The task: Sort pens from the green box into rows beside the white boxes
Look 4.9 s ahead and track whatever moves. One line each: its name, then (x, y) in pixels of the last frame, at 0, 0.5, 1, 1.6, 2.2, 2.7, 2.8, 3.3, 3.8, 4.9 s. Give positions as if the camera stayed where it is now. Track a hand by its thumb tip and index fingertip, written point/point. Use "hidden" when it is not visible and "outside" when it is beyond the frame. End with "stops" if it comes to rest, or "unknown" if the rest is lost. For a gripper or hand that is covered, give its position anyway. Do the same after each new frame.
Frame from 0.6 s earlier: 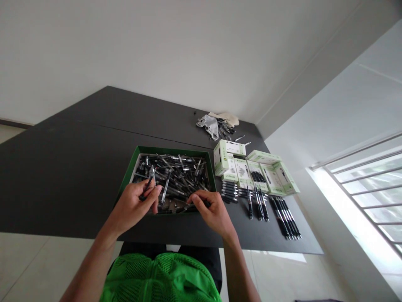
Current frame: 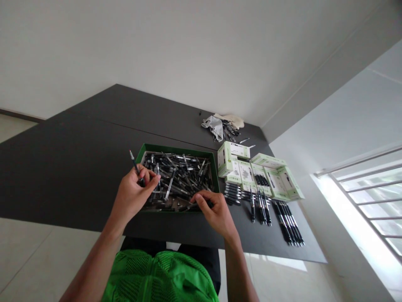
black pen with clear end: (137, 169) (137, 169) (135, 165) (149, 180) (159, 177) (156, 176) stops
left hand: (159, 175)/(142, 180) (162, 177)/(145, 176) (144, 166)/(149, 179) (149, 168)/(152, 184) (166, 179)/(163, 187) (164, 178)/(161, 186) (163, 177)/(161, 186) (164, 175)/(162, 184) stops
right hand: (196, 195)/(190, 205) (195, 194)/(191, 205) (196, 193)/(191, 203) (203, 191)/(196, 187) (204, 194)/(198, 188) (208, 197)/(194, 196) (210, 194)/(198, 190) (175, 187)/(173, 190) (178, 184)/(174, 180) (193, 182)/(182, 176)

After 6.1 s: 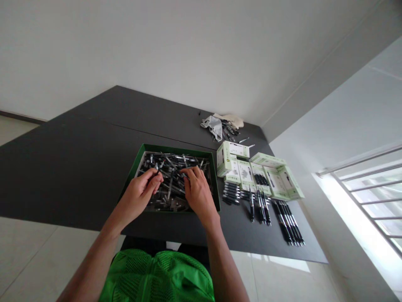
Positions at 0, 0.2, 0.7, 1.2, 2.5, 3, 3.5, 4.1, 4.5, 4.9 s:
black pen with clear end: (155, 174) (154, 174) (155, 174) (155, 175) (142, 172) (144, 171) (146, 171) (147, 178) (143, 179) (150, 180)
left hand: (162, 175)/(160, 184) (162, 175)/(160, 184) (161, 176)/(160, 184) (162, 175)/(161, 184) (140, 165)/(150, 172) unknown
right hand: (187, 178)/(180, 173) (189, 177)/(183, 170) (190, 177)/(185, 167) (189, 179)/(186, 169) (190, 177)/(185, 170) (186, 178)/(176, 175) (178, 181)/(172, 178) (152, 192)/(154, 187) (152, 193)/(155, 189) (158, 191)/(156, 188)

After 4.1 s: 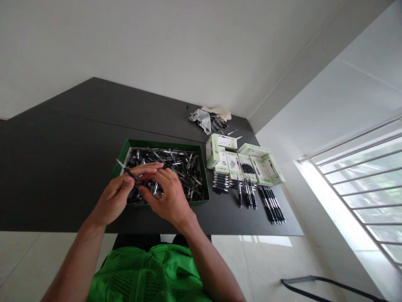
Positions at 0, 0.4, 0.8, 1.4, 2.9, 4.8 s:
black pen with clear end: (131, 174) (126, 175) (133, 175) (131, 180) (236, 189) hidden
left hand: (134, 176)/(153, 179) (128, 179)/(153, 172) (142, 181)/(156, 171) (143, 184)/(154, 175) (113, 183)/(147, 159) unknown
right hand: (138, 187)/(140, 183) (138, 188)/(141, 184) (144, 186)/(143, 183) (142, 189)/(145, 181) (233, 194)/(233, 192) (244, 190)/(240, 189)

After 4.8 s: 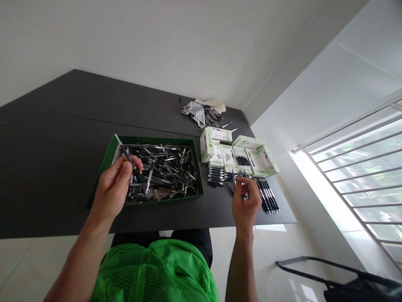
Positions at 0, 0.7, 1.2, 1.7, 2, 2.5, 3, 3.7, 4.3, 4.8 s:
black pen with clear end: hidden (128, 158) (133, 164) (136, 162) (140, 165) (139, 171) (139, 172) (140, 166) (113, 157) (113, 155)
right hand: (239, 182)/(234, 182) (226, 174)/(221, 172) (223, 157)/(222, 158) (218, 157)/(218, 159) (214, 151)/(214, 153) (163, 150)/(164, 155) (156, 154)/(157, 158) (163, 159)/(160, 155) (162, 170)/(160, 169) (155, 158)/(154, 158)

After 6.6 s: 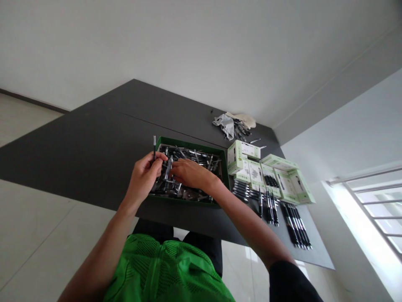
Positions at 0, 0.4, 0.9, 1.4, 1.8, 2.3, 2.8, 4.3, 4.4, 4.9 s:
black pen with clear end: (155, 152) (149, 151) (147, 151) (148, 152) (148, 151) (148, 150) (147, 151) (171, 154) (171, 155) (168, 155)
black pen with clear barrel: hidden hidden hidden hidden hidden hidden (165, 181) (204, 136) (202, 139) (196, 137)
left hand: (162, 160)/(165, 161) (159, 159)/(161, 161) (158, 159)/(158, 160) (158, 159)/(160, 161) (159, 160)/(160, 161) (159, 159)/(160, 161) (159, 160)/(160, 161) (172, 160)/(177, 157) (171, 161)/(177, 158) (170, 159)/(173, 154)
right hand: (174, 176)/(169, 178) (173, 179)/(173, 182) (160, 177)/(160, 180) (159, 183)/(158, 179) (163, 177)/(159, 176) (165, 183)/(160, 182) (169, 182)/(166, 180) (211, 133)/(206, 131) (209, 133)/(203, 132) (203, 136)/(201, 133)

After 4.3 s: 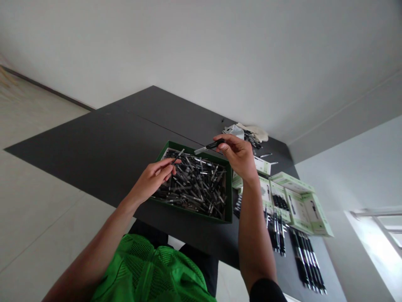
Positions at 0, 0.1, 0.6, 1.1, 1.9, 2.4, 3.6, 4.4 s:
black pen with clear barrel: (210, 146) (207, 148) (202, 145) (207, 160) (213, 171) (218, 178) (216, 174) (211, 145)
left hand: (175, 165)/(181, 162) (175, 166)/(181, 164) (174, 164)/(178, 159) (174, 162)/(175, 157) (173, 162)/(175, 158) (174, 164)/(176, 160) (175, 166)/(177, 161) (177, 171)/(180, 172)
right hand: (217, 143)/(212, 140) (215, 144)/(210, 142) (208, 145)/(207, 142) (208, 160)/(211, 161) (236, 167)/(231, 164) (221, 180)/(215, 182) (222, 181)/(216, 179) (211, 146)/(210, 143)

